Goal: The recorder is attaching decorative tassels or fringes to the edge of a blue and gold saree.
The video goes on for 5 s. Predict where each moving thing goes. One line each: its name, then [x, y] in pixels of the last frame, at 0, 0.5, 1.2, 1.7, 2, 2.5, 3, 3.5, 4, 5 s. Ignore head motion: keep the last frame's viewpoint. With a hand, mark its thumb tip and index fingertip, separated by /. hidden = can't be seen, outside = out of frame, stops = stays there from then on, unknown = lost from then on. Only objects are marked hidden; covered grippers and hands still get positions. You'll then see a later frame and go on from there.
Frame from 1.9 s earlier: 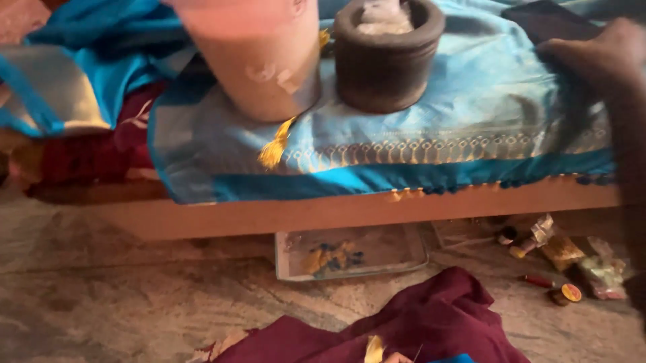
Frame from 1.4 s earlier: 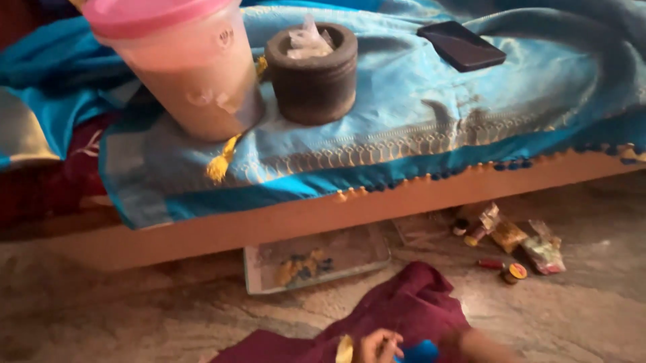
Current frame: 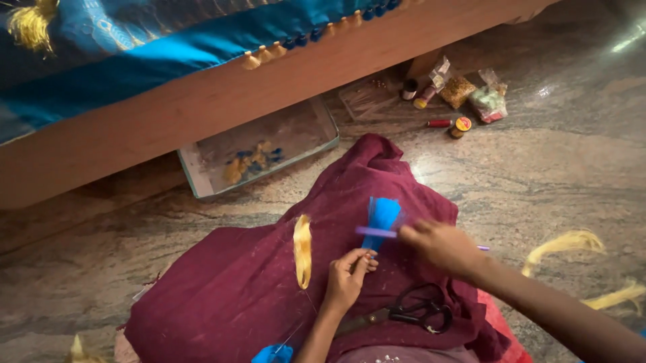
blue silk thread bundle: [381, 222] [355, 240] [333, 199] [310, 149] [316, 152] [314, 154] [299, 158] [308, 155] [302, 152] [316, 150]
purple comb: [419, 239] [411, 285] hidden hidden hidden hidden hidden hidden hidden hidden
left hand: [366, 256]/[373, 253] [325, 237]/[332, 232] [300, 151]/[302, 143] [287, 110]/[288, 107] [292, 111]/[294, 108] [287, 110]/[291, 109] [269, 106]/[274, 110] [267, 107]/[272, 111] [266, 103]/[271, 106] [282, 106]/[287, 106]
right hand: [418, 235]/[407, 226] [398, 262]/[394, 258] [333, 153]/[331, 153] [324, 109]/[318, 107] [314, 109]/[309, 105] [306, 115]/[300, 111] [292, 125]/[286, 125] [293, 121]/[288, 119] [290, 118]/[286, 116] [304, 118]/[299, 115]

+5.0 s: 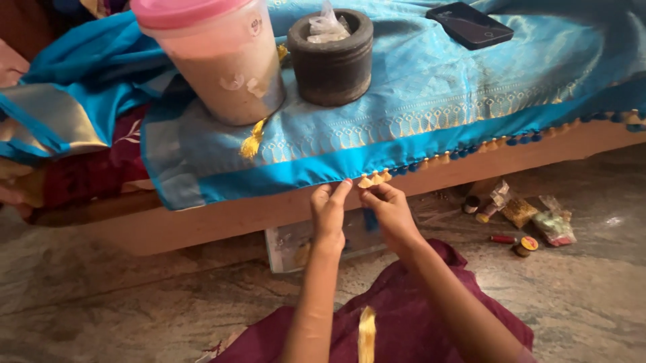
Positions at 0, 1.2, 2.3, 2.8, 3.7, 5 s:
blue silk thread bundle: [369, 219] [364, 220] [354, 222] [357, 226] [362, 234] [355, 155]
left hand: [347, 182]/[350, 182] [346, 182]/[350, 182] [345, 170]/[352, 196] [334, 174]/[347, 191] [352, 185]/[353, 173] [346, 188]/[360, 179]
right hand: [363, 193]/[358, 190] [359, 194]/[356, 193] [366, 172]/[361, 176] [364, 181]/[355, 185] [355, 164]/[350, 163] [370, 76]/[367, 80]

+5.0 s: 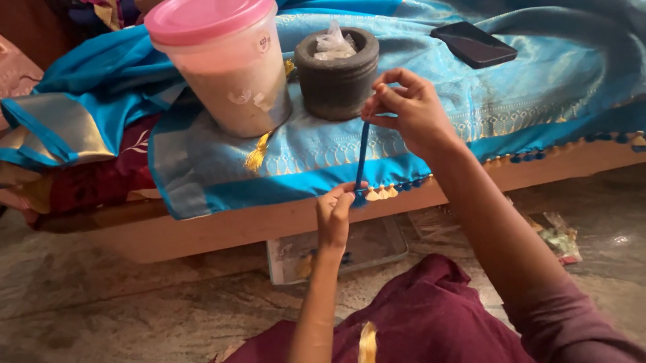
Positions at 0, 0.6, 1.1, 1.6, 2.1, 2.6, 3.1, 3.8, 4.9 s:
blue silk thread bundle: [362, 161] [373, 172] [354, 217] [351, 213] [349, 210] [356, 207] [353, 210] [350, 202] [353, 213]
purple comb: hidden hidden hidden hidden hidden hidden [410, 183] [424, 223] [412, 319]
left hand: [351, 194]/[365, 185] [357, 192]/[349, 182] [350, 193]/[339, 194] [354, 197]/[346, 191] [352, 190]/[357, 195] [350, 187]/[354, 189] [348, 182]/[352, 185] [347, 180]/[351, 181] [356, 197]/[363, 197]
right hand: [379, 86]/[376, 89] [406, 112]/[402, 115] [366, 243]/[364, 246] [355, 186]/[362, 194] [357, 205]/[352, 204] [435, 273]/[427, 265] [395, 201]/[378, 189] [410, 215]/[405, 206] [403, 274]/[398, 264]

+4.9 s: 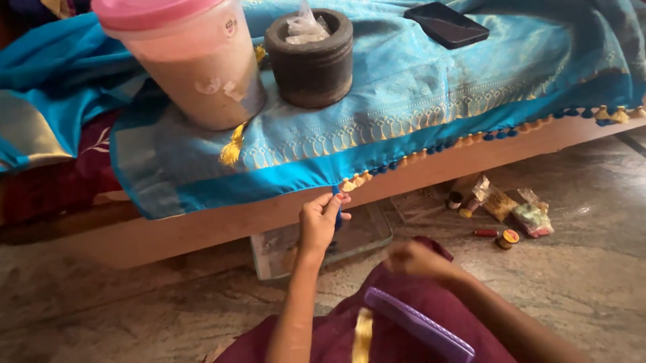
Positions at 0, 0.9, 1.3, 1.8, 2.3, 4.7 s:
left hand: [339, 195]/[346, 194] [338, 189]/[345, 192] [342, 188]/[342, 188] [340, 200]/[328, 193] [338, 203]/[339, 201] [329, 184]/[328, 183]
right hand: [392, 269]/[386, 258] [341, 203]/[330, 207] [363, 201]/[361, 191] [264, 146]/[258, 148] [254, 140]/[253, 137] outside

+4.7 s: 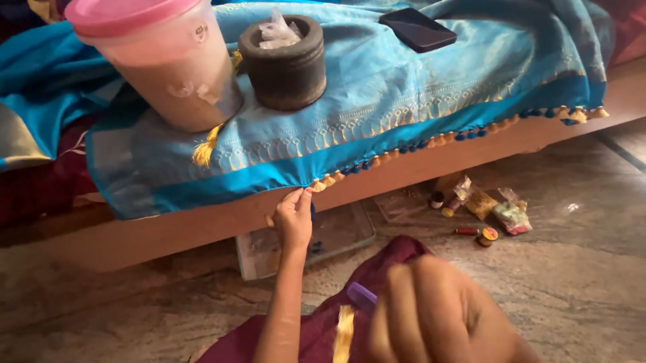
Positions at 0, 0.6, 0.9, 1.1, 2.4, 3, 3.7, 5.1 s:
thin gold thread strand: hidden hidden [482, 337] [490, 324] [323, 195] [321, 198] stops
left hand: [308, 190]/[308, 189] [307, 189]/[306, 189] [308, 188]/[307, 187] [306, 190]/[306, 188] [321, 196]/[327, 195] [318, 204]/[318, 202] [314, 202]/[321, 201] [312, 201]/[315, 200]
right hand: outside [486, 342]/[475, 347] [481, 301]/[464, 298] [485, 283]/[467, 277] [330, 191]/[328, 189] [295, 197]/[299, 193] [321, 205]/[320, 202] [333, 206]/[328, 198]

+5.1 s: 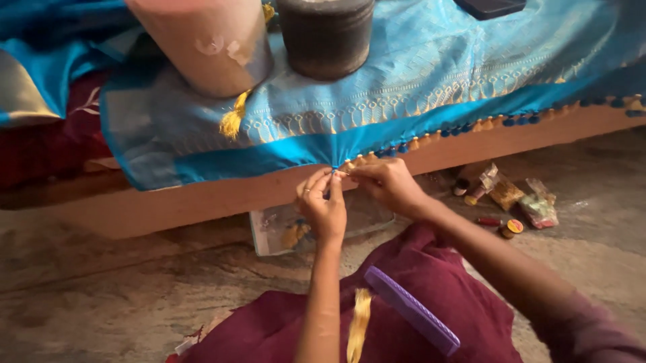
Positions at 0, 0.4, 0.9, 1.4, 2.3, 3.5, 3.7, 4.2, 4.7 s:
blue silk thread bundle: [332, 184] [332, 187] [330, 178] [333, 180] [338, 178] [351, 186] [347, 189] stops
right hand: [358, 181]/[354, 172] [319, 170]/[325, 163] [346, 169]/[342, 166] [339, 180]/[335, 175] [366, 169]/[356, 163] [355, 162]/[354, 163] [360, 161]/[358, 164] [353, 165]/[350, 157] [344, 175]/[345, 169]

